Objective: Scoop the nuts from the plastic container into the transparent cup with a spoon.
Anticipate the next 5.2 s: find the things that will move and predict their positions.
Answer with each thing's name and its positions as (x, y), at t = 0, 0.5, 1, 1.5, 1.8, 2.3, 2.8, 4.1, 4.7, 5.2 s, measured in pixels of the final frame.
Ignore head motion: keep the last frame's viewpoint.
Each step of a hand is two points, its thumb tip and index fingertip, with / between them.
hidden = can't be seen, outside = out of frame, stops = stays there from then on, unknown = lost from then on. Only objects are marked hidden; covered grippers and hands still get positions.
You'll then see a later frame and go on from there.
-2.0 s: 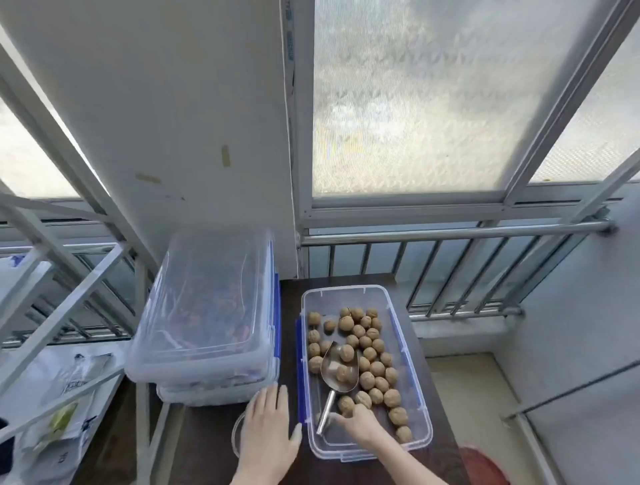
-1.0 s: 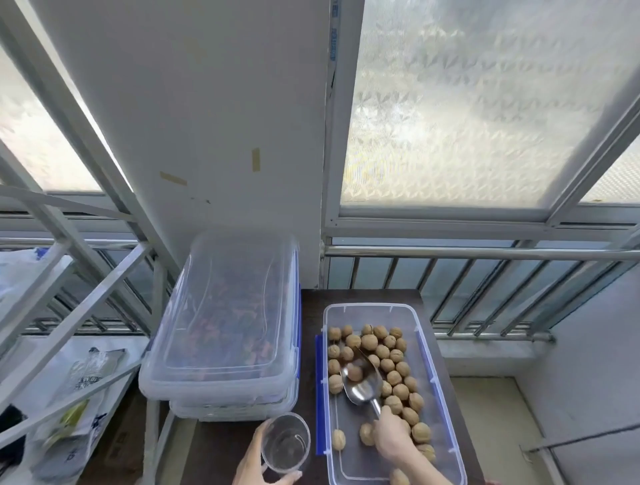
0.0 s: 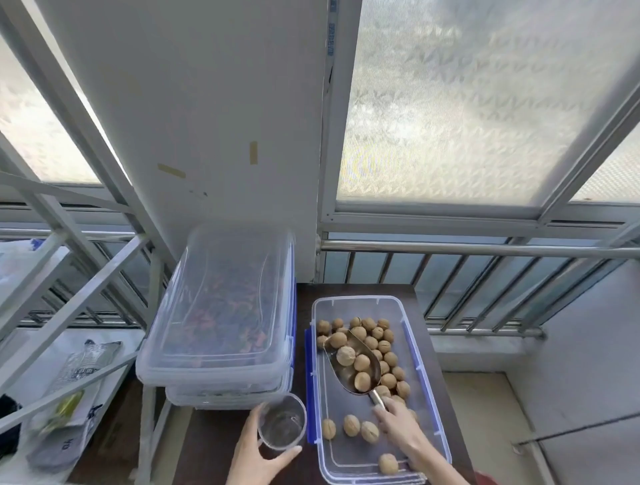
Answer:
metal scoop: (355, 367) (355, 430) (349, 440) (422, 444) (407, 442) (378, 386) (371, 364) (361, 420) (379, 422) (351, 420)
transparent plastic cup: (281, 423) (289, 430) (297, 441) (282, 433) (281, 428) (275, 431) (276, 432) (300, 429) (284, 429) (284, 427)
left hand: (306, 460)/(280, 404) (315, 459)/(293, 405) (319, 474)/(304, 412) (305, 468)/(281, 411) (303, 462)/(279, 412) (296, 463)/(273, 410) (297, 462)/(271, 410) (321, 457)/(301, 401) (305, 463)/(279, 412) (302, 462)/(279, 409)
right hand: (375, 411)/(378, 420) (413, 468)/(421, 476) (402, 454)/(415, 451) (468, 470)/(475, 484) (428, 451)/(431, 459) (381, 423)/(377, 429) (371, 401)/(375, 407) (397, 420)/(424, 433) (410, 430)/(409, 419) (378, 410)/(394, 431)

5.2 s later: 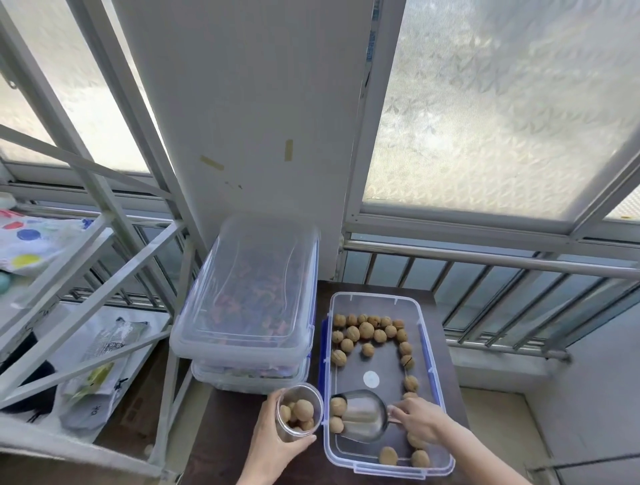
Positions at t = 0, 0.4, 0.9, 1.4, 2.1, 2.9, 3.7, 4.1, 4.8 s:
metal scoop: (364, 415) (370, 415) (362, 406) (373, 400) (350, 353) (366, 372) (364, 395) (391, 389) (369, 341)
left hand: (315, 447)/(295, 395) (314, 446)/(295, 395) (321, 447)/(306, 398) (324, 438)/(312, 393) (316, 434)/(313, 405) (322, 437)/(305, 403) (323, 431)/(309, 393) (316, 437)/(301, 394) (320, 444)/(308, 422)
right hand: (391, 408)/(406, 430) (401, 406)/(417, 426) (401, 394)/(422, 418) (412, 399)/(438, 418) (349, 370)/(344, 386) (393, 397)/(400, 416) (406, 392)/(427, 404) (422, 400)/(433, 429) (376, 364)/(372, 377)

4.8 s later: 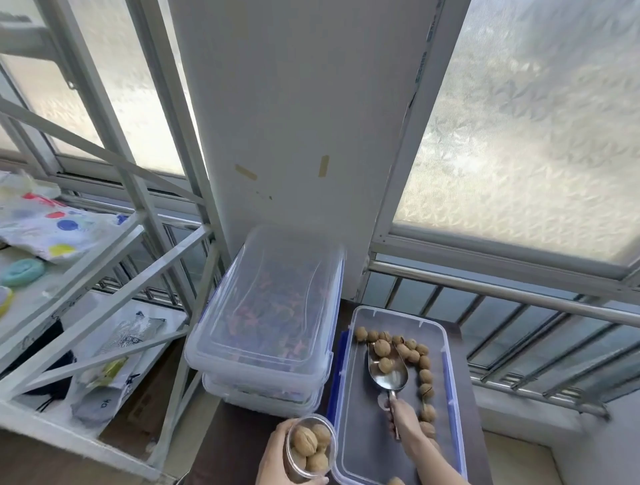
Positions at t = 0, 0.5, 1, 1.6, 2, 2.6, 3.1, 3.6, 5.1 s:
metal scoop: (388, 372) (397, 408) (376, 460) (381, 442) (388, 441) (382, 439) (393, 428) (386, 411) (377, 424)
transparent plastic cup: (309, 449) (312, 436) (314, 438) (318, 434) (317, 433) (312, 439) (309, 442) (302, 445) (301, 443)
left hand: outside/(317, 457) (327, 477)/(316, 436) (332, 471)/(323, 429) (333, 463)/(323, 418) (335, 457)/(322, 416) (329, 457)/(324, 422) (327, 475)/(313, 425) (323, 479)/(300, 423) outside/(296, 421)
right hand: (393, 399)/(388, 413) (422, 446)/(423, 466) (419, 477)/outside (422, 443)/(452, 473) (428, 438)/(450, 467) (429, 449)/(439, 473) (436, 443)/(445, 472) (391, 444)/(389, 446) (363, 465)/(377, 475)

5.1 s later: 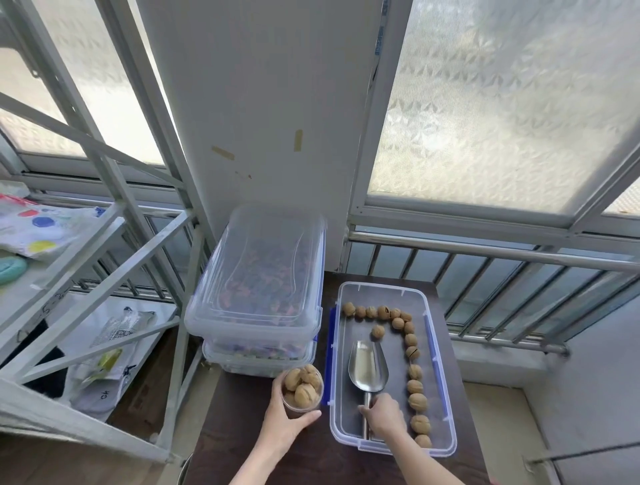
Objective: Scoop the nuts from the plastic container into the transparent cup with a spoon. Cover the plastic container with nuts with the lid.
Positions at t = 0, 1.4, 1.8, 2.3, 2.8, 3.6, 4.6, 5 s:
clear plastic lid: (262, 272) (263, 267) (323, 258) (400, 368) (388, 369) (389, 366) (393, 367) (399, 369)
clear nut container with blue latches: (389, 365) (389, 365) (389, 365) (389, 365) (389, 365) (389, 365) (389, 365) (401, 374)
left hand: (323, 424)/(294, 374) (217, 297)/(201, 281) (274, 300)/(256, 265) (363, 413)/(340, 382) (343, 432)/(326, 396) (349, 406)/(327, 375) (353, 380)/(321, 375) (354, 385)/(322, 376)
right hand: (357, 407)/(371, 414) (299, 297)/(325, 284) (364, 307)/(372, 291) (459, 419)/(458, 400) (432, 421)/(445, 399) (436, 416)/(441, 397) (435, 410)/(446, 406) (438, 410)/(454, 402)

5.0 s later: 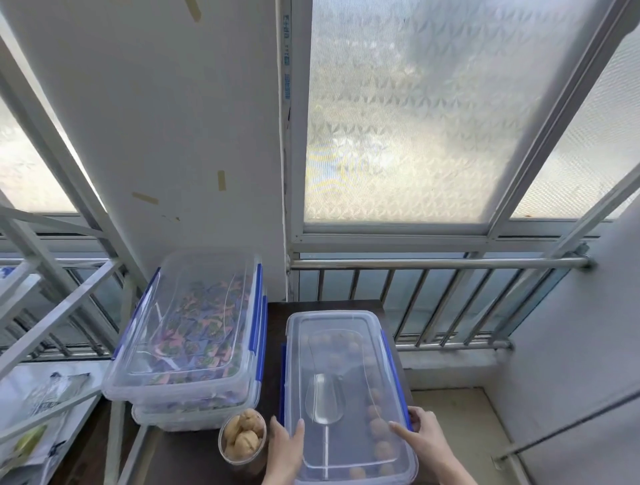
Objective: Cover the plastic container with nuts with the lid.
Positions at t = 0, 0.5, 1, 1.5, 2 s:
left hand: (300, 421)/(269, 417) (321, 451)/(288, 427) (310, 429)/(284, 412) (307, 406)/(297, 418) (314, 431)/(290, 408)
right hand: (383, 432)/(401, 420) (391, 428)/(405, 417) (401, 428)/(408, 407) (398, 424)/(408, 405) (397, 426)/(404, 409)

